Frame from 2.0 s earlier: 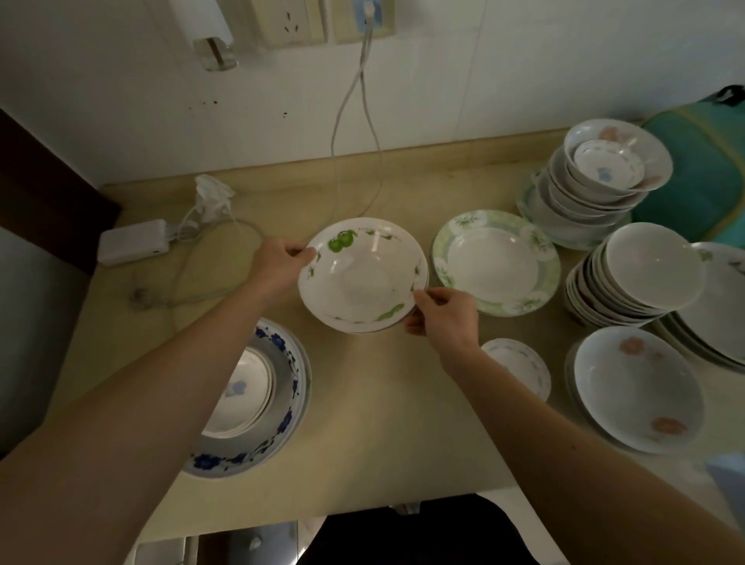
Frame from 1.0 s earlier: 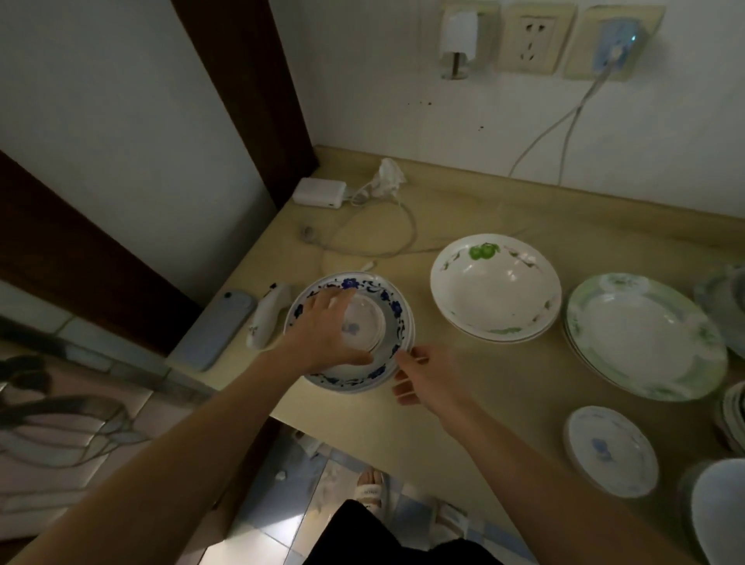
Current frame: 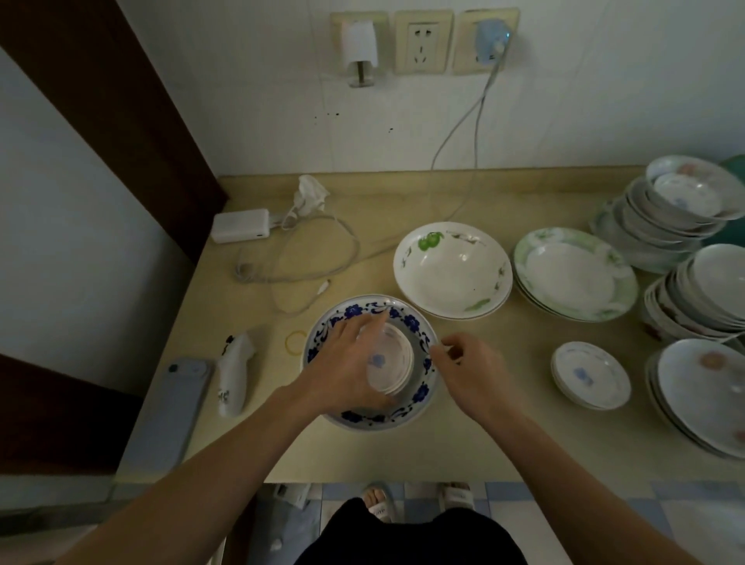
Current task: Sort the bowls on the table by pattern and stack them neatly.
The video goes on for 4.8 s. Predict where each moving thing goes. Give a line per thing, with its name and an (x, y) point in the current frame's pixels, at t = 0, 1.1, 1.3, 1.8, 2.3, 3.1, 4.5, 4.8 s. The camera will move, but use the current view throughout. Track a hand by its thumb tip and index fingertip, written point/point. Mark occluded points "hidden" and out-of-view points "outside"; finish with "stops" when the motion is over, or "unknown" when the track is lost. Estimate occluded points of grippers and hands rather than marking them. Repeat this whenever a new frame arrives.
small saucer with blue motif: (382, 358) (378, 361) (385, 338) (381, 326) (551, 355) (592, 370) (547, 363) (547, 363)
small white bowl: hidden hidden (375, 366) (375, 366) (375, 366) (375, 366) (377, 347) (340, 317)
small white bowl with blue motif: hidden hidden hidden hidden hidden hidden (389, 376) (371, 361)
left hand: (399, 400)/(385, 310) (382, 418)/(374, 307) (371, 345)/(356, 293) (349, 307)/(367, 315) (526, 328)/(525, 334) (559, 345)/(560, 347) (398, 382)/(386, 306) (355, 329)/(337, 274)
right hand: (433, 345)/(435, 350) (394, 380)/(395, 376) (412, 363)/(410, 357) (414, 360)/(410, 342) (571, 382)/(571, 381) (611, 398)/(608, 401) (440, 353)/(431, 356) (372, 392)/(381, 317)

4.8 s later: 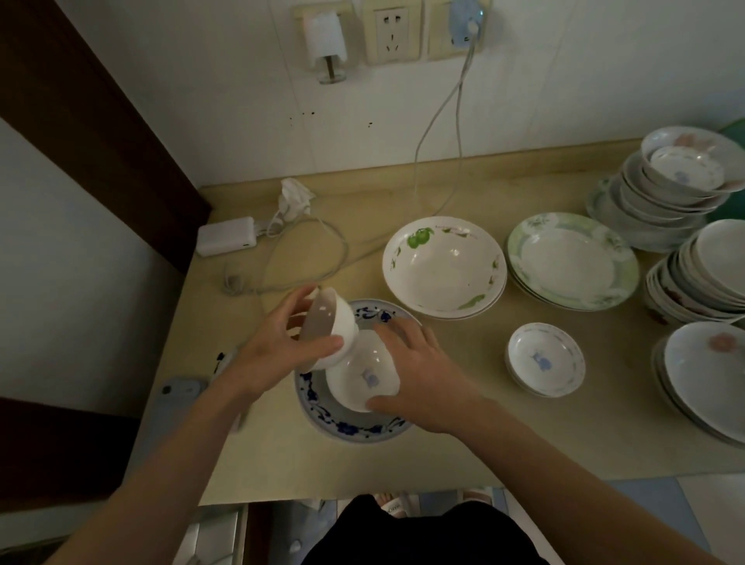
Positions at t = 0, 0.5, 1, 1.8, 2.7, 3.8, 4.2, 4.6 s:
small white bowl: (326, 330) (340, 336) (453, 309) (612, 246) (516, 186) (536, 179) stops
small white bowl with blue motif: (363, 372) (364, 375) (451, 336) (613, 281) (511, 207) (529, 203) stops
small white bowl: (726, 256) (726, 256) (726, 256) (726, 256) (717, 265) (647, 183) (690, 199) (619, 237)
small white bowl with blue motif: hidden hidden hidden hidden hidden outside outside (735, 260)
left hand: (340, 343)/(322, 284) (364, 365)/(334, 290) (476, 360)/(454, 250) (549, 250)/(570, 249) (495, 203)/(486, 192) (679, 148)/(657, 171) (708, 152)/(712, 170) (650, 193)/(625, 211)
right hand: (366, 404)/(371, 324) (354, 407)/(373, 299) (418, 366)/(475, 254) (598, 298)/(663, 180) (703, 287)/outside (657, 198)/(701, 114) (733, 219)/outside (701, 300)/(712, 218)

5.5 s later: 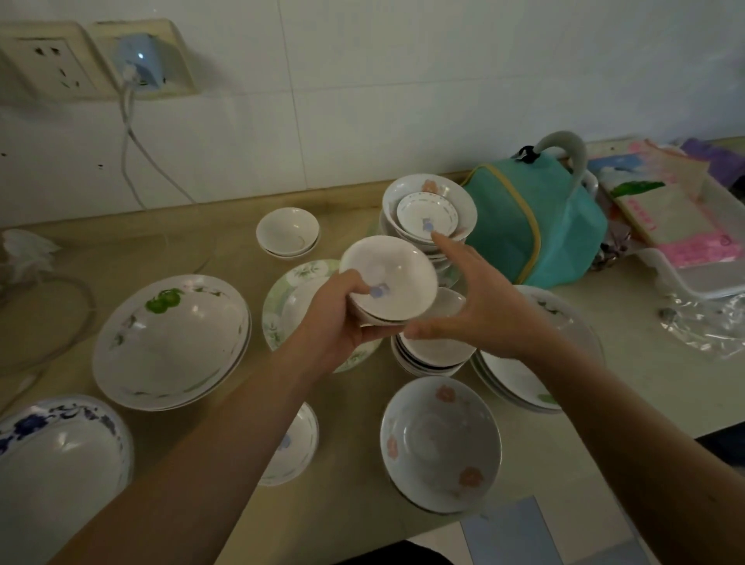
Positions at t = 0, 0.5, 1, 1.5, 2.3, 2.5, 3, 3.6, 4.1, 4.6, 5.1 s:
large blue floral bowl: (49, 478) (49, 478) (49, 478) (49, 478) (49, 478) (49, 478) (49, 478) outside outside outside (253, 490)
small white bowl: (383, 315) (347, 320) (341, 304) hidden hidden hidden hidden hidden hidden hidden hidden
small white bowl with blue motif: (389, 277) (351, 284) (345, 295) hidden hidden hidden hidden hidden hidden hidden hidden
small white bowl: (440, 332) (437, 313) (358, 257) (286, 196) (278, 219) (277, 219) (285, 217) stops
left hand: (371, 291)/(380, 274) (336, 302)/(342, 276) (316, 238)/(349, 252) (263, 168)/(298, 195) (260, 214)/(265, 212) (248, 210)/(258, 224) (133, 304)/(147, 301) outside outside outside (147, 360)/(157, 382)
right hand: (400, 334)/(430, 233) (416, 352)/(435, 263) (337, 300)/(359, 211) (275, 237)/(286, 164) (275, 258)/(272, 202) (273, 261)/(271, 196) (232, 280)/(230, 268) (113, 450)/(115, 466) (118, 466)/(120, 480) (136, 462)/(120, 478) (428, 420)/(400, 440)

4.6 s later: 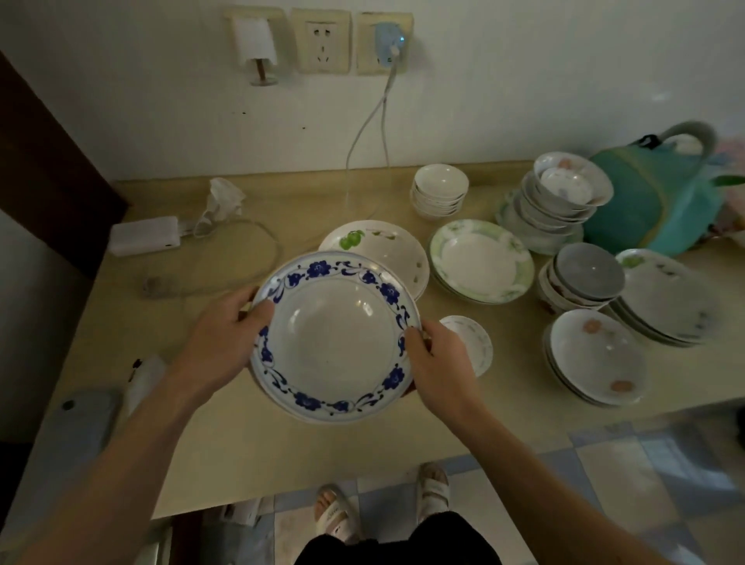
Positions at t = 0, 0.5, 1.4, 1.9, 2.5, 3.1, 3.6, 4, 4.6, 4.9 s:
large blue floral bowl: (335, 335) (647, 287) outside (736, 282) (687, 287) (674, 291) (689, 295) stops
left hand: (269, 295)/(288, 298) (522, 222)/(568, 221) (711, 220)/(696, 231) (671, 243)/(666, 250) (632, 252)/(624, 258) (636, 257)/(625, 260) (668, 248)/(650, 238) (603, 182)/(599, 177) (554, 174)/(546, 187) (547, 181)/(539, 193)
right hand: (411, 329)/(397, 341) (686, 281)/(659, 298) outside outside (730, 298)/(720, 295) (723, 306)/(701, 306) (737, 314)/(715, 320) outside/(740, 221) (625, 164)/(614, 173) (593, 163)/(579, 167)

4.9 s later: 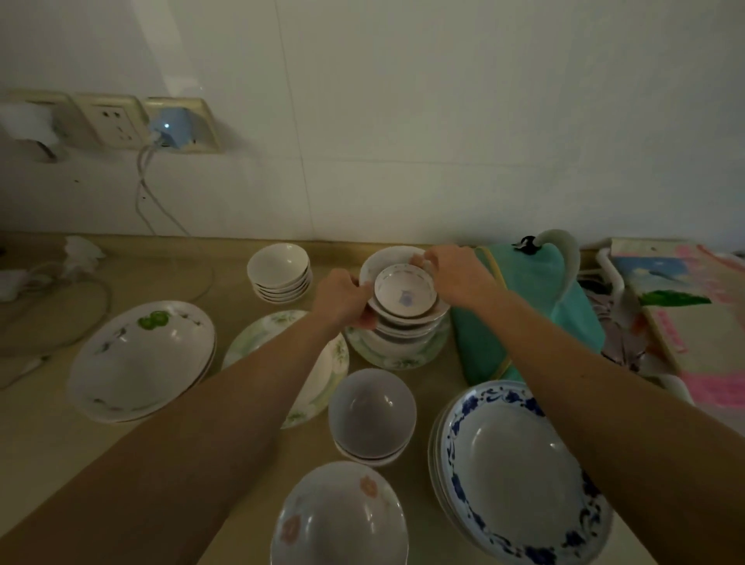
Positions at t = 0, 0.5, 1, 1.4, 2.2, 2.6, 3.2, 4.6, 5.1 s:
small saucer with blue motif: (405, 290) (404, 294) (416, 259) (452, 236) (342, 387) (210, 461) (181, 479) (189, 488) (189, 488)
white bowl with pink flowers: (403, 284) (406, 287) (403, 285) (368, 251) (206, 335) (91, 393) (63, 398) (341, 540) (335, 536)
stack of pink-flowered bowls: (340, 522) (340, 522) (340, 522) (340, 522) (340, 522) (340, 522) (340, 522) (340, 522) (333, 554)
left hand: (370, 284)/(368, 296) (370, 285)/(379, 295) (370, 279)/(374, 284) (342, 279)/(342, 284) (192, 384)/(186, 351) (73, 443)/(55, 405) (38, 450)/(30, 410) (294, 534)/(280, 512) (284, 540)/(293, 538)
right hand: (434, 268)/(426, 269) (416, 272)/(416, 280) (448, 246)/(452, 257) (473, 251)/(476, 255) (375, 369)/(378, 377) (250, 429)/(256, 440) (224, 451)/(226, 461) (393, 536)/(389, 537) (387, 523)/(370, 543)

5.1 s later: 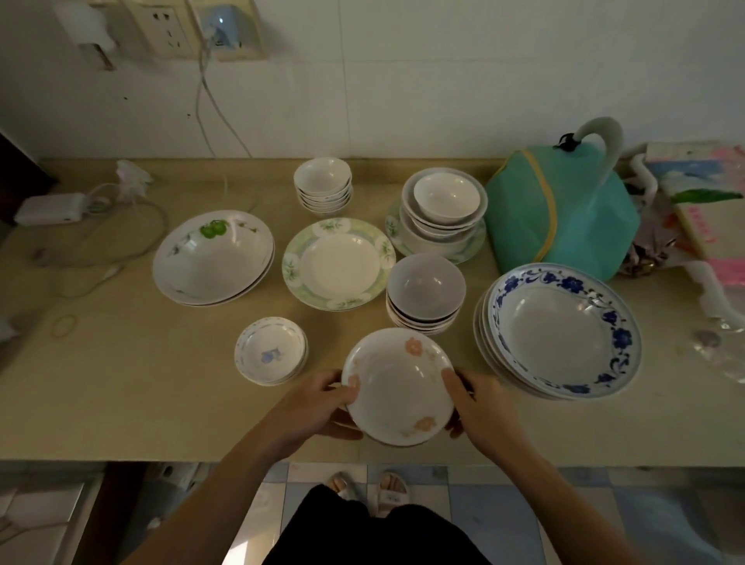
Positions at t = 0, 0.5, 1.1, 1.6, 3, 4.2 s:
white bowl with pink flowers: (398, 386) (362, 377) stops
stack of pink-flowered bowls: (398, 397) (361, 389) (367, 389) stops
gray bowl: (426, 287) (426, 287) (426, 287) (428, 281) (430, 282) (436, 310)
plain white bowl: (447, 197) (447, 197) (447, 197) (447, 197) (448, 181) (430, 282)
left hand: (361, 381)/(365, 385) (317, 370)/(318, 374) (296, 302)/(284, 293) (394, 275)/(393, 283) (402, 259)/(406, 268) (404, 273)/(407, 269)
right hand: (445, 369)/(431, 385) (409, 366)/(397, 379) (450, 256)/(451, 250) (443, 254)/(447, 274) (465, 188)/(466, 190) (458, 286)/(450, 254)

